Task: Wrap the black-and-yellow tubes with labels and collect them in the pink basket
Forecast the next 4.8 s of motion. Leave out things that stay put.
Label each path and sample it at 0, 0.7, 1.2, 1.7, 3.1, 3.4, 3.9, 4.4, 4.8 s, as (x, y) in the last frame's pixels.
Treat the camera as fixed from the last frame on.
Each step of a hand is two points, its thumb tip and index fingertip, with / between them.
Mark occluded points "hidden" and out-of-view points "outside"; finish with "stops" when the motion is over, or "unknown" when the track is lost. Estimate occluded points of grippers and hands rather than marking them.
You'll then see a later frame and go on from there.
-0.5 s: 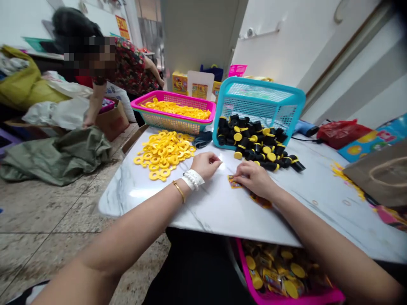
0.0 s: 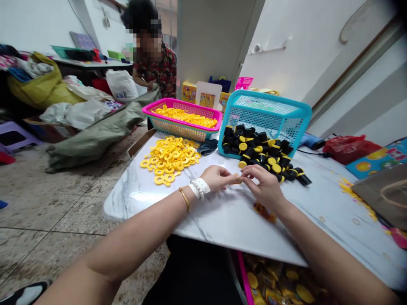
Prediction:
colorful printed label: (238, 178) (239, 168) (234, 168) (238, 166) (232, 170) (226, 170) (225, 167) (229, 168) (230, 168)
black-and-yellow tube: hidden hidden hidden hidden hidden (273, 168) (245, 164) (239, 170) (241, 170)
left hand: (241, 176)/(234, 181) (231, 159)/(230, 168) (234, 166)/(228, 171) (228, 162)/(223, 168) (234, 169)/(231, 170) (229, 166)/(226, 168) (225, 162)/(225, 164) (229, 161)/(228, 165) (232, 161)/(228, 164)
right hand: (242, 176)/(241, 178) (242, 161)/(241, 174) (236, 166)/(233, 172) (239, 164)/(235, 172) (256, 178)/(265, 174) (265, 171)/(265, 170) (246, 169)/(242, 159) (239, 174)/(240, 167) (239, 175)/(243, 167)

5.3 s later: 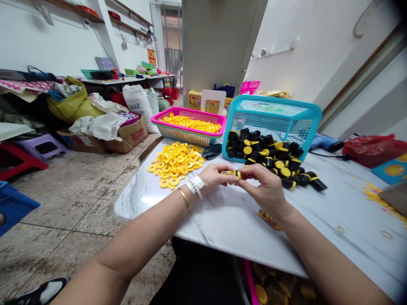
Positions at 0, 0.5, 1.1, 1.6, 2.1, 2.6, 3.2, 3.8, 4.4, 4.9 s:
colorful printed label: (229, 173) (230, 178) (233, 177) (233, 177) (237, 180) (236, 180) (234, 188) (288, 285) hidden hidden
black-and-yellow tube: (235, 175) (235, 179) (235, 177) (235, 178) (239, 180) (237, 182) (235, 189) (289, 285) hidden hidden
left hand: (241, 180)/(238, 176) (239, 177)/(237, 175) (240, 176)/(236, 174) (239, 181)/(240, 174) (237, 170)/(233, 181) (238, 168)/(235, 183) (240, 171)/(238, 189) (245, 175)/(238, 180) (239, 174)/(232, 178) (232, 175)/(229, 179)
right hand: (238, 181)/(239, 175) (239, 183)/(240, 175) (237, 183)/(239, 176) (238, 178)/(238, 177) (240, 188)/(239, 175) (243, 186)/(243, 180) (238, 191)/(237, 187) outside/(287, 293) (280, 223)/(275, 227) (242, 176)/(238, 169)

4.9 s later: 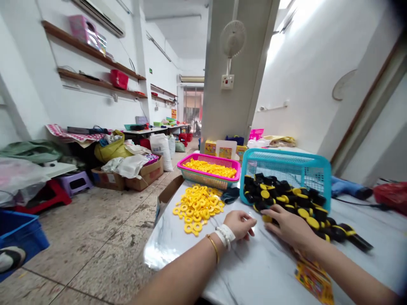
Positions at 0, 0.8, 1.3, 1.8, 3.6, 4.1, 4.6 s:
black-and-yellow tube: (268, 218) (275, 229) (275, 229) (275, 229) hidden hidden hidden
colorful printed label: hidden (308, 265) (255, 212) (266, 218) hidden hidden (260, 213)
left hand: (258, 220)/(255, 224) (268, 222)/(261, 228) (256, 211)/(251, 214) (256, 205)/(256, 217) unknown
right hand: (267, 222)/(261, 213) (313, 263)/(310, 263) (259, 212)/(258, 209) (270, 211)/(274, 227) unknown

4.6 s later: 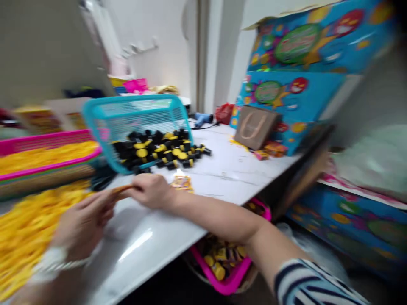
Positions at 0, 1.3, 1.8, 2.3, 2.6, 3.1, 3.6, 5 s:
black-and-yellow tube: hidden (125, 195) (131, 197) (115, 203) (115, 203) (112, 203) (115, 207) (117, 209)
colorful printed label: (121, 191) (117, 196) (118, 201) (102, 206) (113, 203) (105, 203) (117, 206) (120, 206)
right hand: (120, 195)/(130, 196) (124, 202)/(123, 185) (127, 203)/(121, 194) (121, 209)/(123, 195) (123, 206)/(120, 199) (115, 210)/(125, 199) (115, 209)/(117, 201) (108, 220)/(111, 204)

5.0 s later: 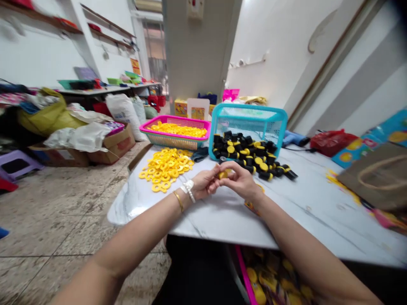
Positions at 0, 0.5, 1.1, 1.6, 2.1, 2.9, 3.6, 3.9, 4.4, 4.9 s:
black-and-yellow tube: (223, 175) (292, 268) hidden hidden hidden hidden hidden hidden hidden hidden
colorful printed label: (223, 175) (290, 267) hidden hidden hidden hidden hidden hidden hidden hidden
colorful printed label: hidden hidden (253, 201) (226, 176) (224, 171) (225, 169) (226, 165) (225, 167) (213, 164) (217, 165)
black-and-yellow tube: hidden (266, 174) (266, 174) (266, 174) (266, 174) (266, 174) (266, 174) (266, 174) (249, 167) (227, 164)
left hand: (220, 162)/(223, 179) (235, 180)/(231, 183) (225, 174)/(220, 178) (230, 172)/(226, 180) (216, 162)/(215, 174) (220, 163)/(217, 170) (224, 165)/(217, 168) (225, 167)/(219, 172) (212, 163)/(213, 164) (215, 162)/(214, 163)
right hand: (218, 179)/(219, 170) (296, 272)/(292, 268) (259, 203)/(254, 199) (231, 176)/(229, 177) (225, 164)/(227, 175) (230, 164)/(232, 175) (229, 162)/(229, 171) (236, 160)/(233, 166) (251, 170)/(247, 166) (227, 167)/(226, 161)

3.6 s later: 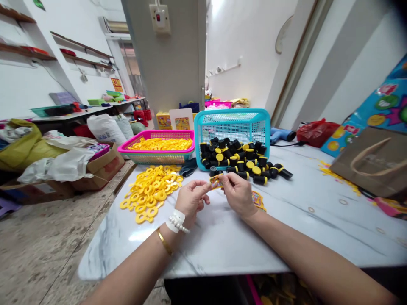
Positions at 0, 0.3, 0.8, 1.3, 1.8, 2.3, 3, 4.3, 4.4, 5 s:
colorful printed label: (216, 180) (216, 182) (203, 180) (207, 180) (206, 184) (208, 186) (205, 181) (206, 182) (206, 182) (210, 189)
black-and-yellow tube: (260, 180) (260, 180) (243, 175) (217, 179) (216, 182) (218, 185) (218, 179) (217, 183) (217, 182) (220, 191)
left hand: (213, 182)/(207, 185) (215, 183)/(210, 189) (202, 179)/(203, 179) (204, 178)/(204, 179) (209, 180)/(208, 183) (209, 181)/(210, 184) (205, 182)/(205, 179) (205, 182)/(206, 180) (205, 182)/(206, 180) (210, 184)/(210, 188)
right hand: (219, 176)/(221, 186) (226, 173)/(225, 179) (246, 177)/(240, 174) (217, 182)/(216, 174) (218, 186)/(214, 175) (219, 189)/(213, 172) (219, 185)/(219, 172) (217, 184)/(216, 178) (217, 184)/(218, 178) (218, 193)/(212, 185)

